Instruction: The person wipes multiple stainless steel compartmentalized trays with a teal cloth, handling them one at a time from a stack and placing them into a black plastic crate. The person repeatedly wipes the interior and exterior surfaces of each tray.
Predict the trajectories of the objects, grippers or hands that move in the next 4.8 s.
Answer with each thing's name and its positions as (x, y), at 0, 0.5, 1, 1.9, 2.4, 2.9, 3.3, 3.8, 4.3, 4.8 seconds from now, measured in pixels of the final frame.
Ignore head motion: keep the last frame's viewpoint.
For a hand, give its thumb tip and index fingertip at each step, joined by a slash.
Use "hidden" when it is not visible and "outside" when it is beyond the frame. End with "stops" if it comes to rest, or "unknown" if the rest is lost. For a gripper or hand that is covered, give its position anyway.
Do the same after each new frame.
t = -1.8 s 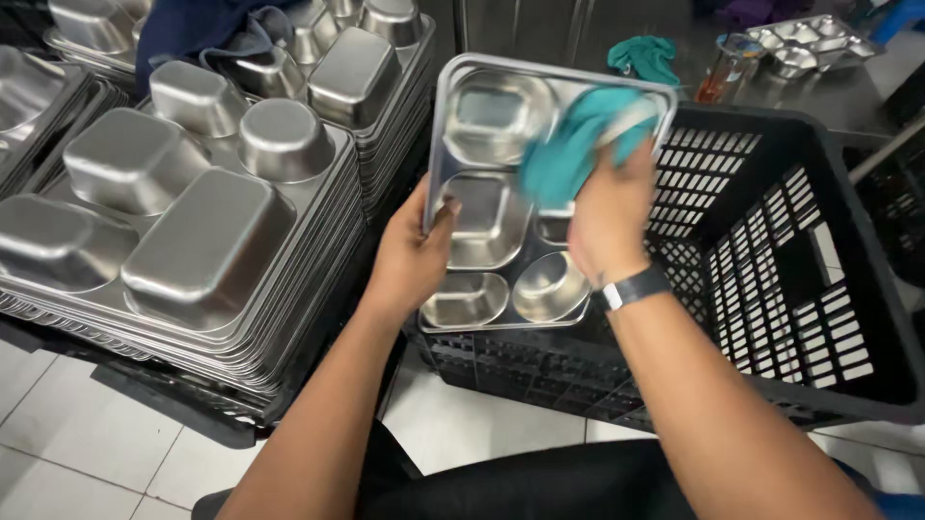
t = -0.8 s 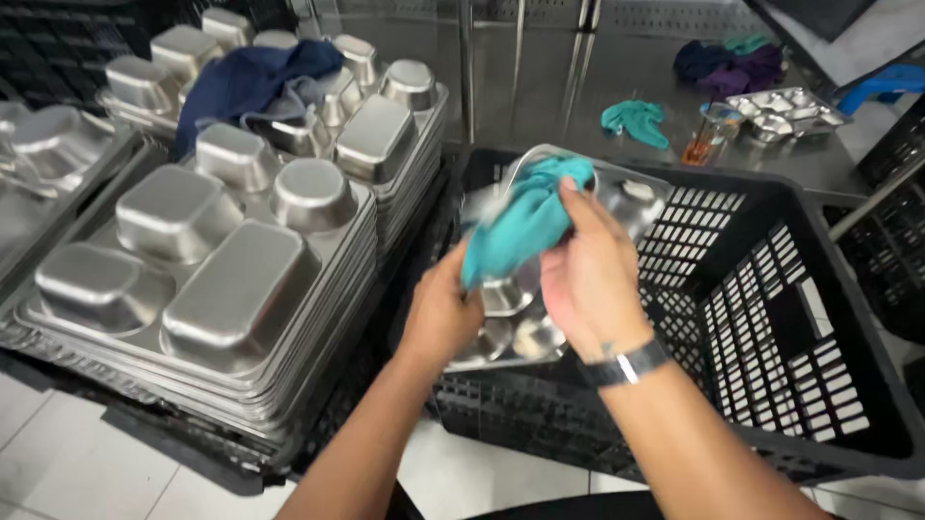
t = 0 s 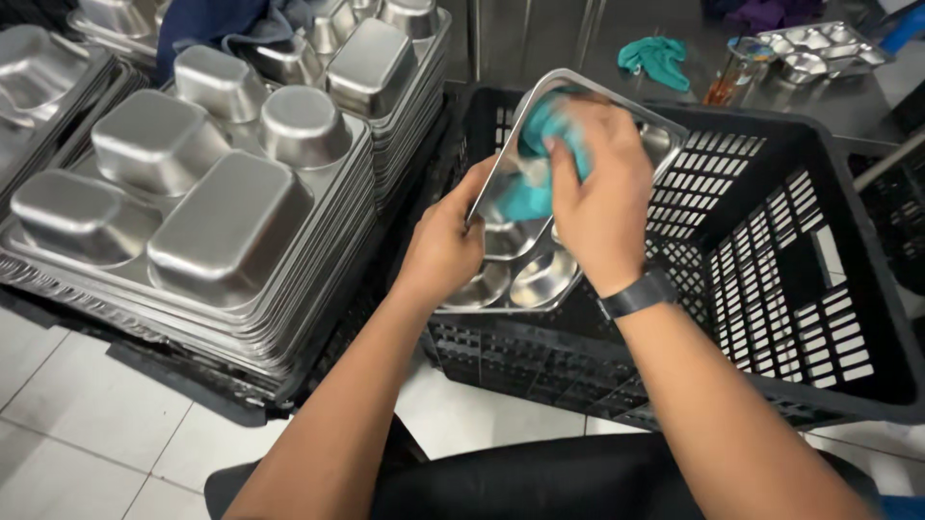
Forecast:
teal cloth: (546, 152) (576, 199) (532, 165) (571, 148) (573, 119) (514, 180) (469, 243) (564, 351) (480, 219) (500, 180)
steel compartment tray: (542, 199) (528, 201) (520, 214) (569, 208) (519, 180) (477, 175) (448, 127) (446, 107) (415, 86) (437, 113)
left hand: (474, 227)/(496, 157) (457, 218)/(471, 162) (447, 227)/(469, 163) (490, 222)/(484, 174) (447, 208)/(445, 151) (417, 180)/(412, 147) (375, 142)/(378, 130) (373, 135)/(372, 116) (348, 125)/(349, 98) (350, 132)/(353, 108)
right hand: (555, 145)/(561, 113) (583, 166)/(584, 128) (530, 126)/(507, 53) (435, 184)/(430, 105) (585, 149)/(575, 108) (503, 186)/(520, 149) (427, 313)/(432, 258) (519, 362)/(553, 324) (477, 276)/(460, 238) (524, 234)/(507, 215)

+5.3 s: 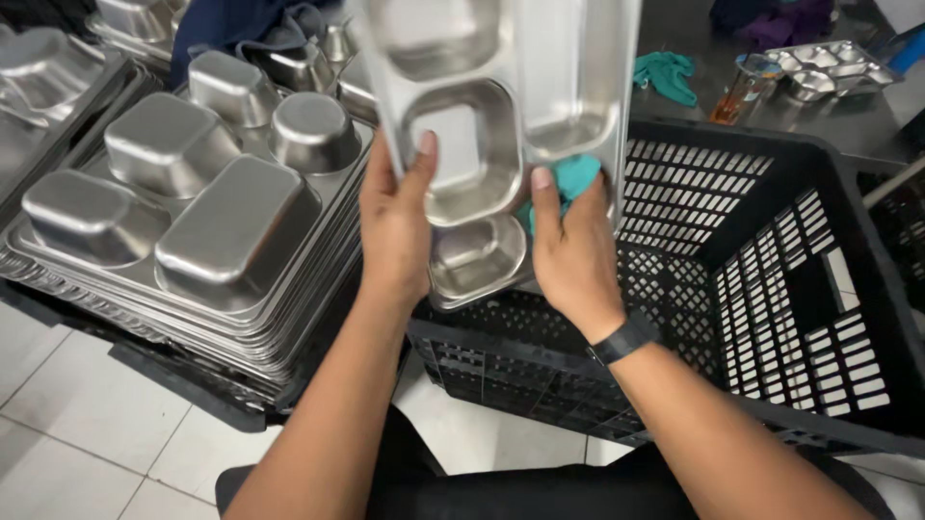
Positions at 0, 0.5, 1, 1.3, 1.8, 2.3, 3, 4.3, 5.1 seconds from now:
teal cloth: (568, 185) (692, 87) (637, 190) (548, 228) (756, 115) (656, 149) (711, 143) (630, 231) (703, 142)
steel compartment tray: (506, 130) (516, 153) (492, 93) (419, 71) (529, 76) (539, 44) (483, 118) (556, 110) (589, 149)
left hand: (425, 133)/(411, 99) (434, 165)/(435, 142) (433, 128)/(393, 100) (416, 148)/(354, 157) (419, 144)/(423, 130) (523, 223)/(490, 157) (391, 135)/(444, 156) (417, 159)/(429, 166) (396, 136)/(454, 151)
right hand: (545, 183)/(548, 186) (665, 103)/(667, 84) (637, 164)/(610, 163) (538, 216)/(536, 210) (713, 126)/(719, 117) (588, 186)/(608, 159) (660, 172)/(695, 134) (608, 191)/(601, 198) (653, 184)/(729, 129)

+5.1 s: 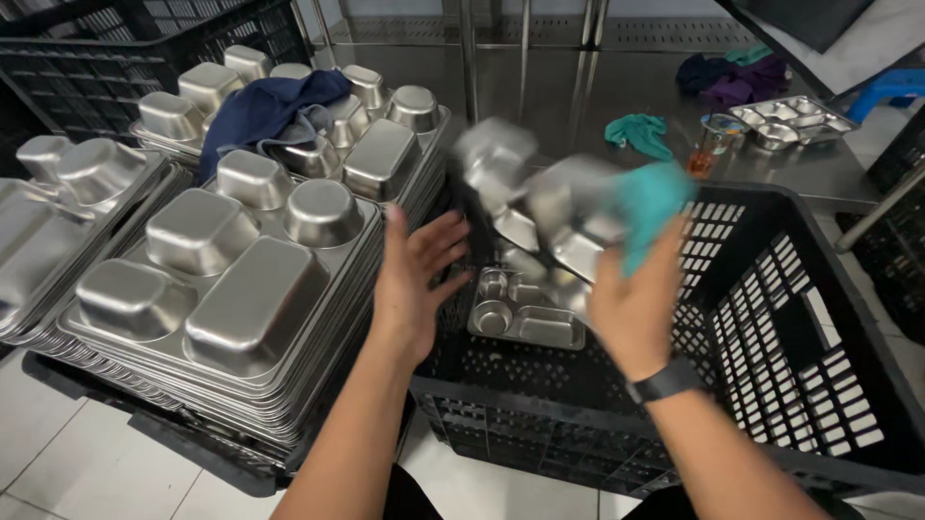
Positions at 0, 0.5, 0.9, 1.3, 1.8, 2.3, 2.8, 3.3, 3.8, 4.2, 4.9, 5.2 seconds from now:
teal cloth: (650, 205) (470, 328) (565, 251) (547, 229) (709, 178) (520, 251) (645, 149) (539, 288) (590, 291) (612, 230) (540, 327) (546, 291)
steel compartment tray: (556, 217) (529, 268) (478, 258) (504, 215) (530, 285) (479, 252) (493, 264) (440, 219) (518, 190) (546, 183) (527, 294) (512, 300)
left hand: (391, 219)/(443, 224) (419, 230)/(456, 232) (388, 220)/(423, 214) (487, 251)/(518, 257) (461, 238)/(495, 273) (370, 218)/(402, 206) (387, 219)/(427, 233) (344, 215)/(381, 196) (384, 237)/(416, 206) (489, 292)/(481, 283) (482, 309)/(479, 305) (473, 305)/(475, 294)
right hand: (615, 242)/(669, 193) (438, 385)/(441, 328) (564, 252)/(570, 241) (504, 252)/(521, 224) (728, 159)/(722, 129) (524, 293)/(510, 255) (652, 182)/(660, 147) (515, 296)/(514, 276) (565, 265)/(555, 270) (586, 242)/(592, 228) (549, 324)/(532, 309) (532, 301)/(520, 273)

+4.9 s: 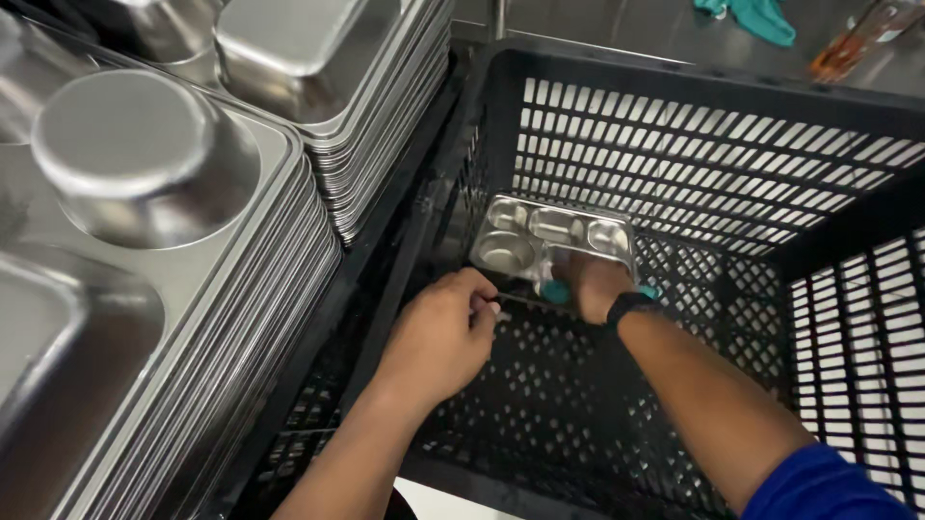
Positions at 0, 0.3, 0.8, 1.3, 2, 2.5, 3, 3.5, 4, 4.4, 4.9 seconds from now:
teal cloth: (561, 292) (585, 263) (666, 374) (618, 412) (539, 373) (585, 324) outside (751, 244) outside (613, 292) (561, 331)
steel compartment tray: (554, 253) (537, 280) stops
steel compartment tray: (58, 274) (58, 274) (58, 274) (58, 274) (0, 215) outside (371, 145) (480, 210) (495, 154) (397, 135) (430, 155)
left hand: (492, 306)/(487, 294) (479, 295)/(483, 277) (524, 326)/(510, 277) (448, 352)/(449, 281) (218, 362)/outside unknown
right hand: (573, 290)/(555, 266) (562, 276)/(551, 228) (645, 416)/(562, 223) (596, 449)/(528, 299) (515, 397)/(485, 309) (573, 303)/(574, 231) outside (893, 134)/(833, 145) outside (625, 375)/(597, 309) (604, 379)/(566, 315)

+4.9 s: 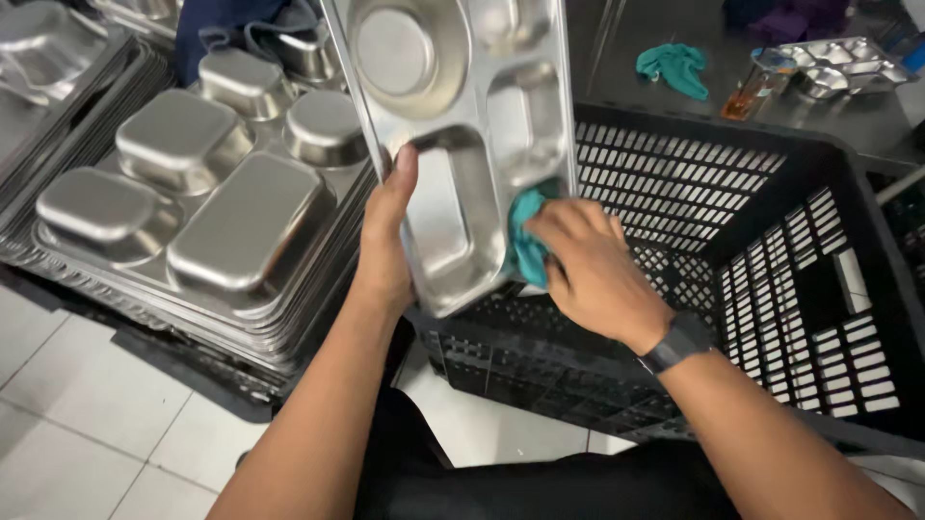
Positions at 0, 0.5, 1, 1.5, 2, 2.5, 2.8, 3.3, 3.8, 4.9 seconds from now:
teal cloth: (529, 231) (577, 237) (452, 209) (499, 234) (448, 314) (543, 171) (536, 210) (552, 248) (601, 112) (597, 184)
steel compartment tray: (455, 130) (432, 141) (475, 130) (473, 130) (458, 148) (491, 182) (508, 191) (500, 207) (531, 244) (517, 236)
left hand: (402, 151)/(454, 150) (374, 165)/(436, 157) (411, 161)/(470, 170) (426, 159)/(458, 153) (409, 182)/(435, 185) (441, 254)/(464, 210) (444, 254)/(468, 223) (453, 254)/(472, 225) (500, 291)/(514, 219) (458, 305)/(482, 220)
right hand: (556, 261)/(531, 218) (568, 208)/(556, 199) (445, 250)/(439, 205) (536, 249)/(495, 222) (441, 309)/(442, 287) (550, 247)/(534, 201) (534, 210)/(540, 181) (555, 214)/(540, 201) (564, 167)/(571, 132) (613, 164)/(605, 164)

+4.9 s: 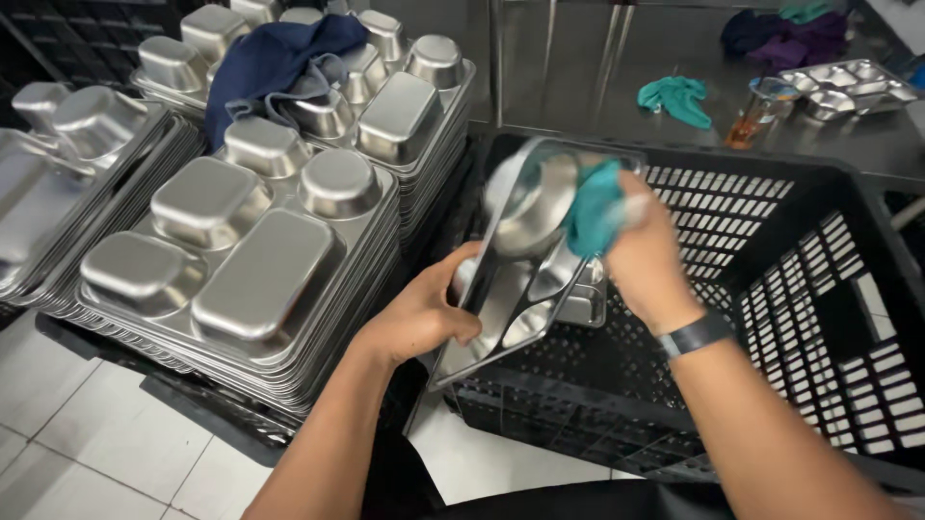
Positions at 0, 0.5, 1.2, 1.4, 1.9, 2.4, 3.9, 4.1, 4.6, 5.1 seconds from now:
teal cloth: (597, 209) (612, 185) (566, 209) (569, 209) (592, 275) (630, 254) (491, 234) (536, 252) (657, 223) (660, 207)
steel compartment tray: (523, 263) (517, 257) (526, 242) (527, 244) (527, 240) (569, 215) (559, 278) (530, 284) (524, 260) (499, 240)
left hand: (469, 334)/(488, 250) (462, 329)/(481, 248) (468, 300)/(491, 244) (470, 311)/(495, 260) (487, 264)/(518, 259) (539, 215)/(555, 212) (454, 225)/(475, 231) (444, 211)/(458, 258) (373, 195)/(405, 223) (327, 221)/(370, 220)
right hand: (611, 190)/(604, 191) (603, 180)/(587, 182) (582, 180)/(578, 145) (584, 191)/(575, 161) (592, 234)/(587, 200) (646, 200)/(623, 225) (472, 206)/(478, 203) (525, 205)/(535, 212) (670, 179)/(640, 181) (676, 188)/(661, 200)

